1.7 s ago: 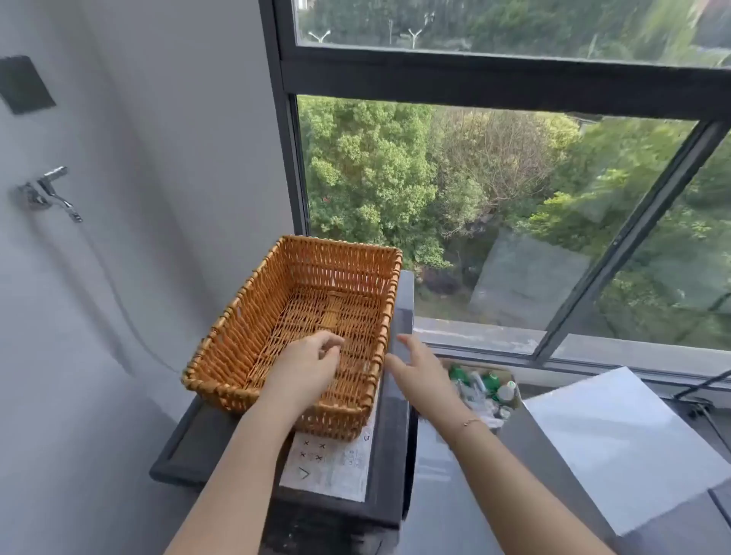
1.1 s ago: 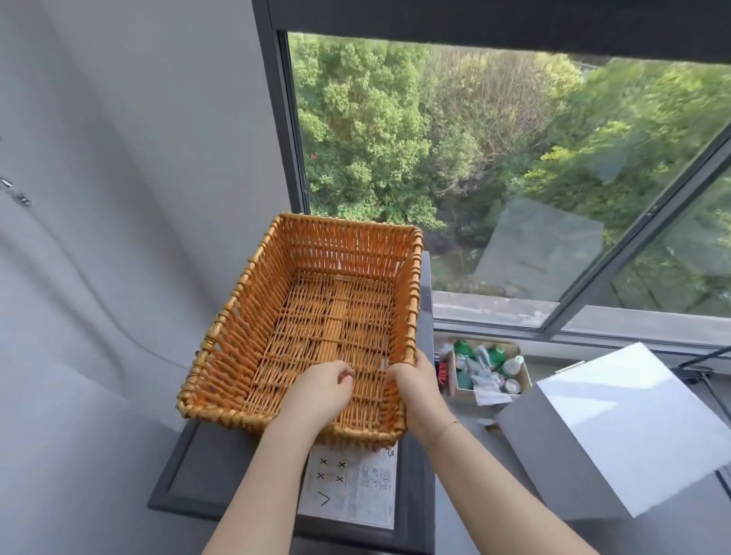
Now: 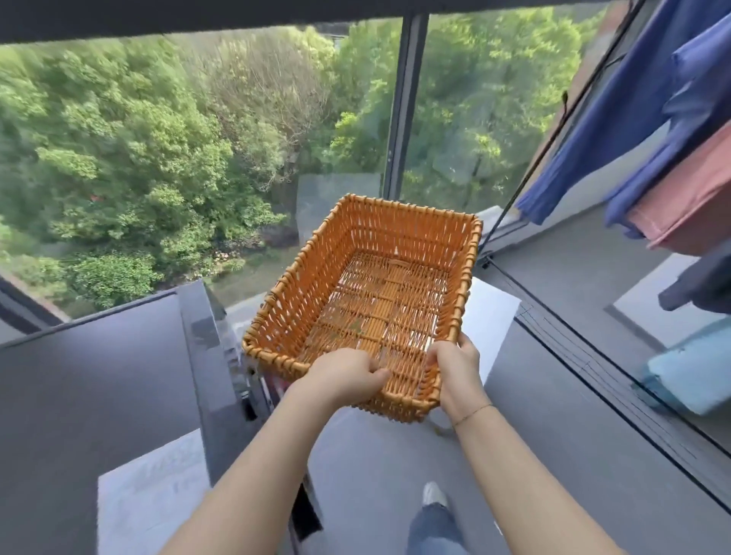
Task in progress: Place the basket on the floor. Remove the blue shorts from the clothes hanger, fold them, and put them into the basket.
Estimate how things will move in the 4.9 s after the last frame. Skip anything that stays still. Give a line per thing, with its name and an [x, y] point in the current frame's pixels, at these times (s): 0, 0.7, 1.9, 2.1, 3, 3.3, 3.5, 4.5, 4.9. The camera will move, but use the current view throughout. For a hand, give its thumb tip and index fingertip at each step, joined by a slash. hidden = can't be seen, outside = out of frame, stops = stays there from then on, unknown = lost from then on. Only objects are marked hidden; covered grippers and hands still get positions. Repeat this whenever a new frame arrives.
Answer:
wicker basket: [375, 303] [485, 291] stops
blue shorts: [611, 120] [611, 120] [611, 120] [611, 120] [611, 120] [611, 120] [611, 120] outside outside
left hand: [388, 367]/[366, 389] [483, 334]/[475, 345] [488, 289]/[490, 296] [521, 267]/[523, 272] outside outside outside outside outside
right hand: [428, 362]/[433, 333] [511, 328]/[511, 316] [532, 286]/[528, 282] [565, 264]/[559, 259] outside outside outside outside outside

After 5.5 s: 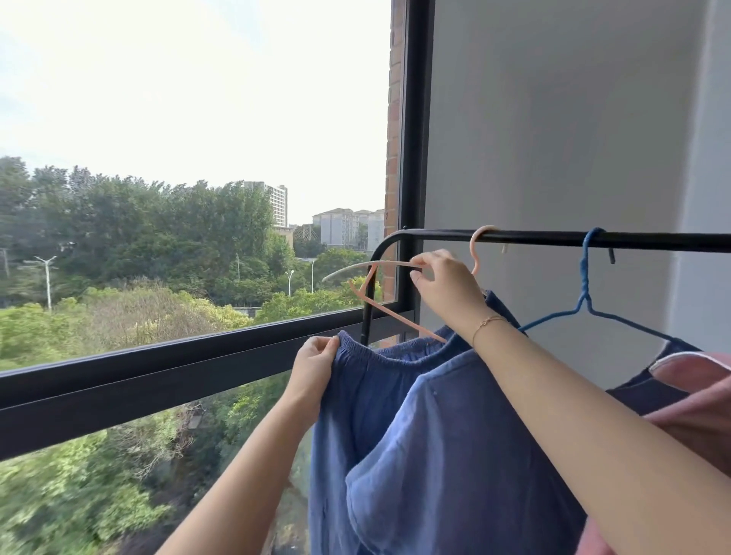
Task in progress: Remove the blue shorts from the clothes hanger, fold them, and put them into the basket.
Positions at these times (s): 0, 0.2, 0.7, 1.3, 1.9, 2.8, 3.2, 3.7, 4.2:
blue shorts: [360, 418] [361, 434] [346, 526] outside outside hidden hidden hidden hidden
peach plastic hanger: [425, 280] [434, 278] [496, 307] [496, 307] hidden hidden hidden hidden hidden
left hand: [336, 337]/[342, 345] [347, 338]/[353, 349] [364, 371]/[365, 384] [349, 466]/[354, 491] unknown
right hand: [414, 265]/[412, 259] [452, 272]/[445, 250] [417, 361]/[405, 364] outside outside unknown

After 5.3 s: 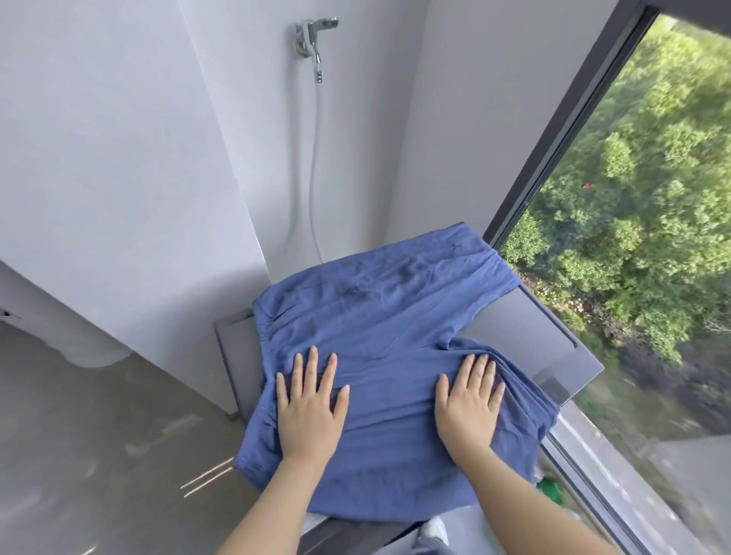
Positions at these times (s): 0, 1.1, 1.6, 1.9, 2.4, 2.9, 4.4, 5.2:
blue shorts: [383, 372] [402, 351] [390, 355] [396, 359] [397, 369] [394, 362] [372, 334] [416, 377]
left hand: [341, 381]/[329, 368] [350, 370]/[328, 342] [396, 388]/[375, 377] [394, 399]/[369, 388] [397, 417]/[367, 403] [306, 342]/[310, 330] [283, 288]/[284, 286] [301, 417]/[315, 396]
right hand: [446, 374]/[477, 354] [479, 352]/[464, 342] [536, 326]/[528, 301] [482, 328]/[484, 303] [503, 373]/[531, 350] [424, 321]/[410, 318] [381, 253]/[376, 261] [458, 339]/[458, 326]

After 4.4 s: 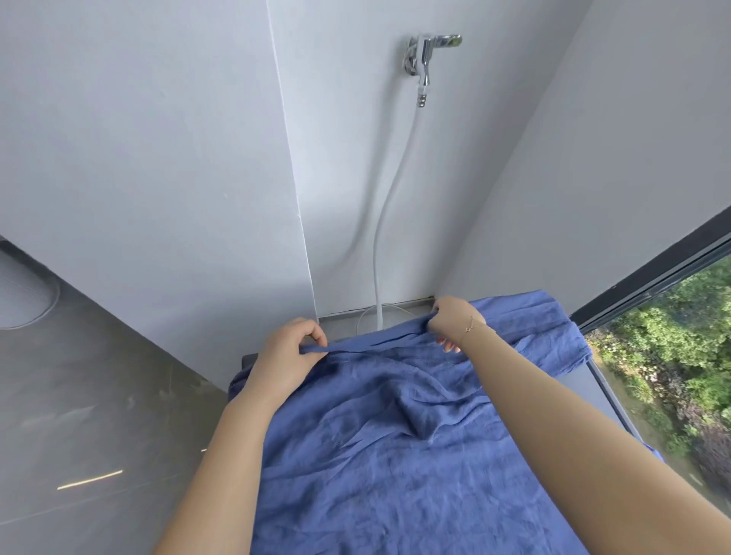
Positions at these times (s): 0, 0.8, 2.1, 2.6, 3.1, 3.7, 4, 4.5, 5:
blue shorts: [411, 435] [455, 522] outside outside outside outside outside [544, 546] [512, 538]
left hand: [322, 350]/[323, 352] [303, 528]/[325, 509] outside outside outside [475, 537]/[496, 537] [525, 468]/[540, 458] [532, 424]/[533, 440] [525, 432]/[515, 427]
right hand: [445, 326]/[437, 330] [520, 475]/[523, 454] outside outside outside outside/[652, 552] [610, 447]/[627, 428] [703, 424]/[696, 442] outside

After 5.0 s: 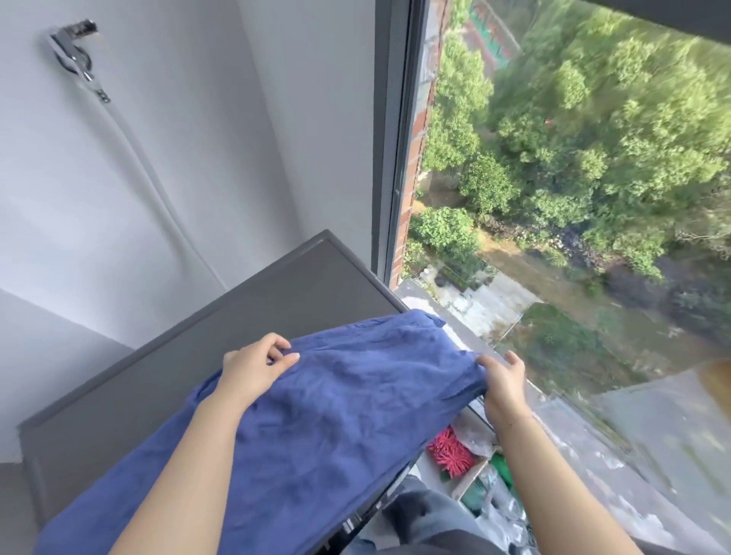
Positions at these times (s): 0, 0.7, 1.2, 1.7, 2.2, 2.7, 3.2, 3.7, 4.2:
blue shorts: [303, 441] [283, 441] [276, 450] [272, 460] [269, 453] [269, 458] [279, 471] [281, 467] [287, 457]
left hand: [297, 352]/[290, 352] [244, 363]/[238, 372] [193, 348]/[198, 367] [211, 393]/[209, 399] [193, 380]/[187, 398] [206, 395]/[214, 392] [246, 430]/[241, 412] [278, 423]/[266, 404] [320, 393]/[297, 369]
right hand: [476, 359]/[500, 353] [400, 350]/[410, 323] [370, 365]/[374, 329] [301, 367]/[291, 353] [255, 352]/[277, 363] [311, 375]/[298, 377] [325, 379]/[296, 359] [370, 354]/[359, 333] [446, 355]/[448, 368]

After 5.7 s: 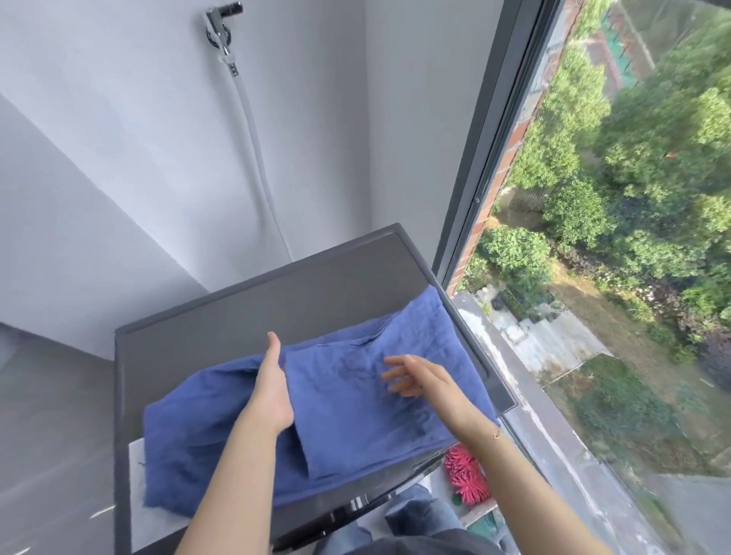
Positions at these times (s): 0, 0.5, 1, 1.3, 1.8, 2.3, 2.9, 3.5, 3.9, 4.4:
blue shorts: [331, 412] [328, 407] [290, 419] [293, 409] [305, 400] [270, 406] [238, 428] [233, 433] [244, 424] [247, 410]
left hand: [284, 330]/[330, 354] [316, 354]/[318, 356] [178, 406]/[182, 424] [158, 404]/[140, 400] [284, 402]/[279, 386] [189, 400]/[193, 386] [179, 424]/[182, 428] [186, 446]/[185, 435] [200, 440]/[207, 426] [193, 425]/[206, 404]
right hand: [405, 356]/[385, 365] [411, 350]/[403, 327] [332, 383]/[337, 339] [333, 366]/[336, 328] [379, 356]/[391, 349] [305, 342]/[290, 322] [253, 385]/[244, 361] [263, 410]/[263, 406] [278, 405]/[267, 389] [287, 399]/[277, 374]

